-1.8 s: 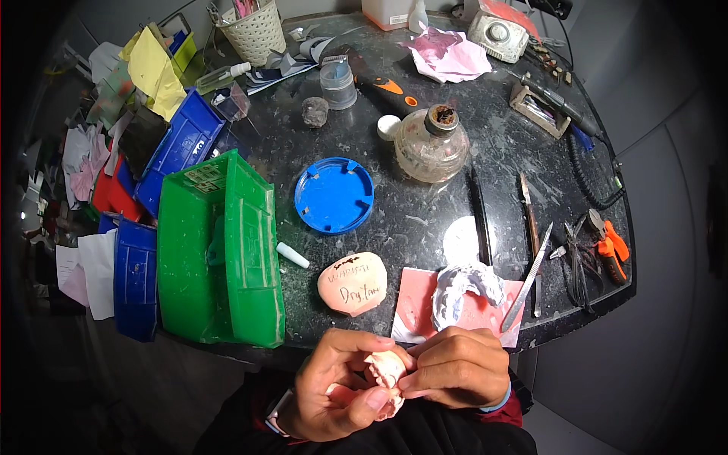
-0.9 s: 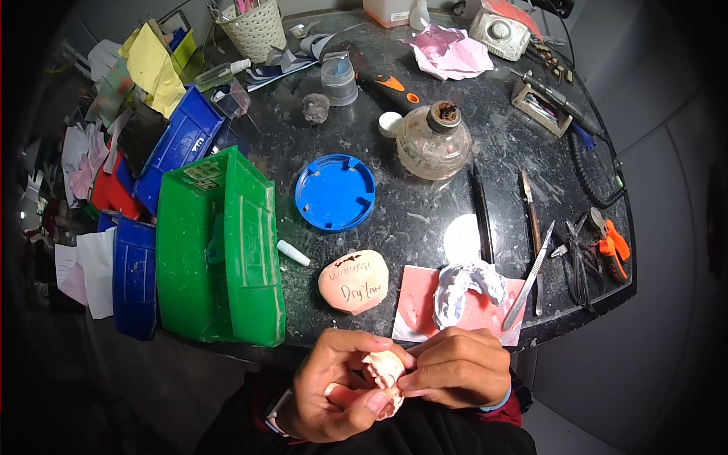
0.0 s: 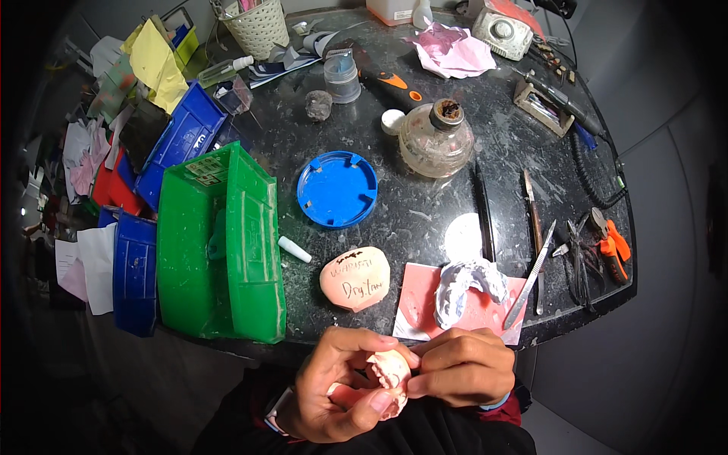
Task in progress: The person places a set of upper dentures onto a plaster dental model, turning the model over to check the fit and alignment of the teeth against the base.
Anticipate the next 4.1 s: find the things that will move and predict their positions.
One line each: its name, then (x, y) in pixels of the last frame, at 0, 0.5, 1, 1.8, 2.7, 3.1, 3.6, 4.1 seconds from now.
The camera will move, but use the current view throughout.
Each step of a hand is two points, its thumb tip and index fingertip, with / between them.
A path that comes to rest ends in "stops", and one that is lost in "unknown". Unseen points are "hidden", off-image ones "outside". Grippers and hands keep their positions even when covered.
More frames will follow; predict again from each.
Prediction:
plaster dental arch model with pink denture: (382, 381) (378, 381) (372, 381) (368, 380) (383, 333) (393, 342) (376, 349) (379, 344)
left hand: (387, 398)/(382, 337) (384, 398)/(376, 338) (376, 399)/(369, 341) (370, 394)/(366, 337) (389, 387)/(333, 285) (411, 389)/(355, 314) (409, 387)/(345, 339) (403, 386)/(335, 326)
right hand: (406, 388)/(403, 380) (400, 383)/(404, 370) (408, 386)/(396, 383) (391, 387)/(394, 372) (391, 372)/(416, 312) (404, 353)/(429, 309) (398, 352)/(397, 327) (401, 360)/(412, 306)

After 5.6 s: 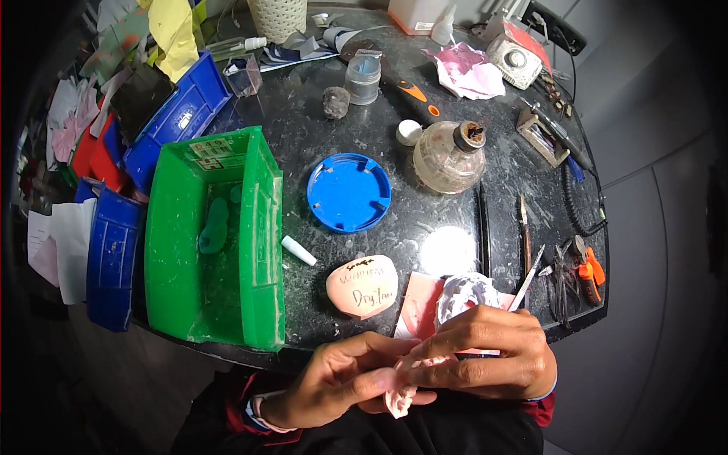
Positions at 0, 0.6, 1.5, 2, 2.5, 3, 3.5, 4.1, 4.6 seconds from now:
plaster dental arch model with pink denture: (403, 383) (407, 391) (413, 393) (415, 395) (413, 382) (401, 353) (406, 353) (412, 353) (419, 354)
left hand: (390, 375)/(414, 342) (397, 378)/(417, 356) (404, 388)/(420, 366) (406, 389)/(418, 362) (391, 378)/(421, 355) (359, 359)/(390, 323) (375, 377)/(396, 330) (371, 368)/(396, 329) (388, 377)/(404, 333)
right hand: (445, 380)/(432, 369) (440, 386)/(418, 390) (429, 398)/(427, 390) (433, 398)/(431, 390) (451, 378)/(450, 361) (436, 370)/(450, 321) (443, 363)/(456, 323) (444, 360)/(459, 316) (418, 389)/(453, 318)

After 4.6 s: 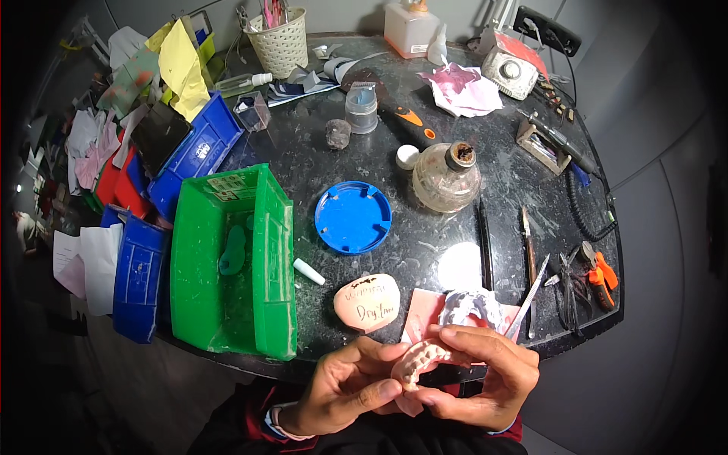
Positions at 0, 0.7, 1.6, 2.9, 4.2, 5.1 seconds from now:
plaster dental arch model with pink denture: (416, 365) (416, 371) (418, 371) (413, 371) (403, 360) (398, 380)
left hand: (389, 387)/(403, 345) (380, 384)/(398, 345) (392, 390)/(402, 353) (382, 395)/(398, 352) (366, 386)/(394, 331) (320, 349)/(420, 360)
right hand: (416, 398)/(446, 330) (417, 401)/(444, 328) (415, 398)/(443, 327) (414, 397)/(437, 333) (435, 379)/(446, 331) (435, 409)/(445, 371)

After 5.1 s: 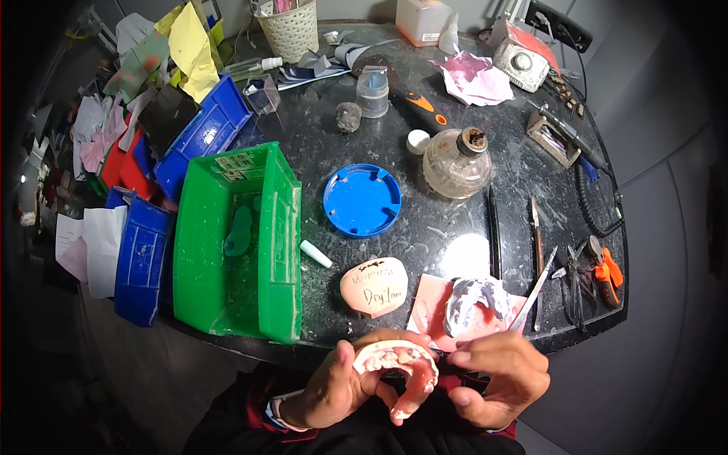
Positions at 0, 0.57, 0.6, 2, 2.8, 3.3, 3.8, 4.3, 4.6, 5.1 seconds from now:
plaster dental arch model with pink denture: (404, 366) (400, 373) (400, 373) (396, 376) (405, 366) (398, 371) (395, 372) (397, 373) (404, 370) (399, 341)
left hand: (326, 332)/(426, 347) (351, 355)/(420, 348) (351, 357)/(420, 348) (361, 361)/(422, 348) (423, 419)/(406, 311) (417, 414)/(412, 327) (416, 413)/(410, 328) (413, 412)/(409, 329) (415, 410)/(407, 317) (402, 390)/(389, 295)
right hand: (441, 397)/(452, 358) (417, 380)/(419, 354) (417, 379)/(419, 355) (415, 386)/(415, 364) (431, 376)/(426, 347) (411, 385)/(414, 361) (408, 386)/(414, 367) (413, 386)/(416, 359) (413, 387)/(427, 351) (403, 412)/(432, 347)

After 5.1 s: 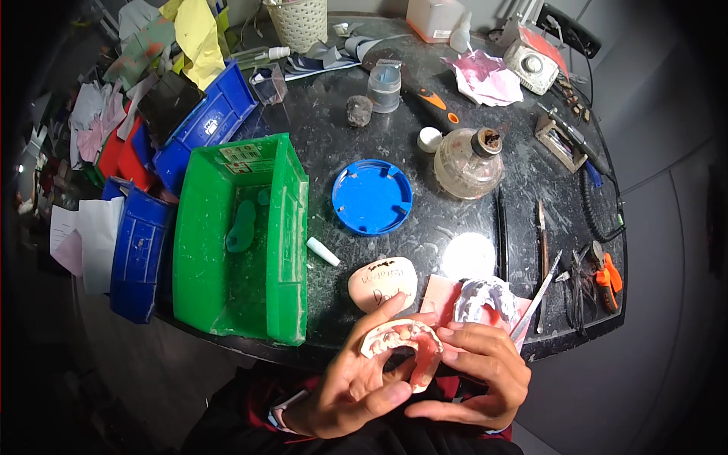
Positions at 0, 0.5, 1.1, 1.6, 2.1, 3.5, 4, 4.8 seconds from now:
plaster dental arch model with pink denture: (409, 344) (417, 364) (415, 367) (419, 370) (422, 370) (424, 384) (419, 389) (403, 389)
left hand: (413, 393)/(399, 296) (394, 383)/(423, 331) (386, 362)/(418, 333) (397, 370)/(429, 340) (399, 378)/(427, 340) (395, 398)/(432, 341) (394, 401)/(434, 351) (390, 379)/(433, 358)
right hand: (409, 414)/(444, 350) (427, 410)/(456, 369) (430, 414)/(463, 367) unknown

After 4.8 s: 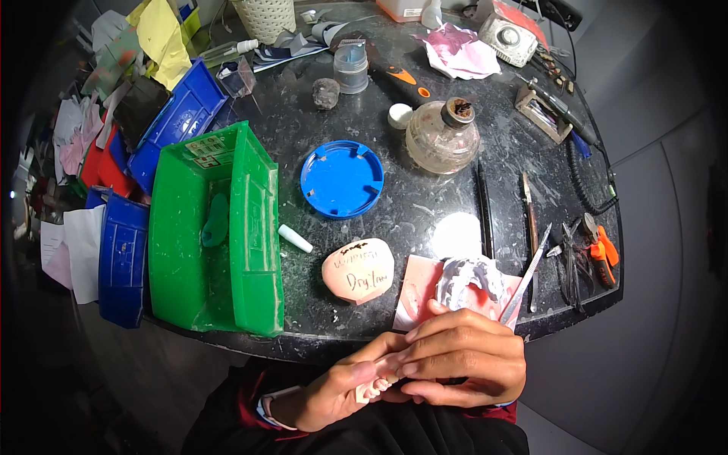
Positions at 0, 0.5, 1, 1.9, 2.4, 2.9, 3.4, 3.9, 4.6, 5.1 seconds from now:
left hand: (369, 367)/(417, 344) (388, 363)/(426, 341) (392, 370)/(424, 348) (390, 365)/(422, 340) (390, 367)/(425, 350) (388, 367)/(422, 345) (388, 367)/(422, 349) (388, 374)/(418, 345) (355, 345)/(425, 337) (359, 357)/(412, 333)
right hand: (411, 387)/(411, 367) (420, 393)/(409, 381) (413, 395)/(402, 382) (403, 394)/(398, 380) (400, 397)/(402, 377) (403, 390)/(401, 376) (413, 385)/(414, 377) (410, 386)/(412, 383) (415, 376)/(418, 351) (395, 368)/(407, 338)

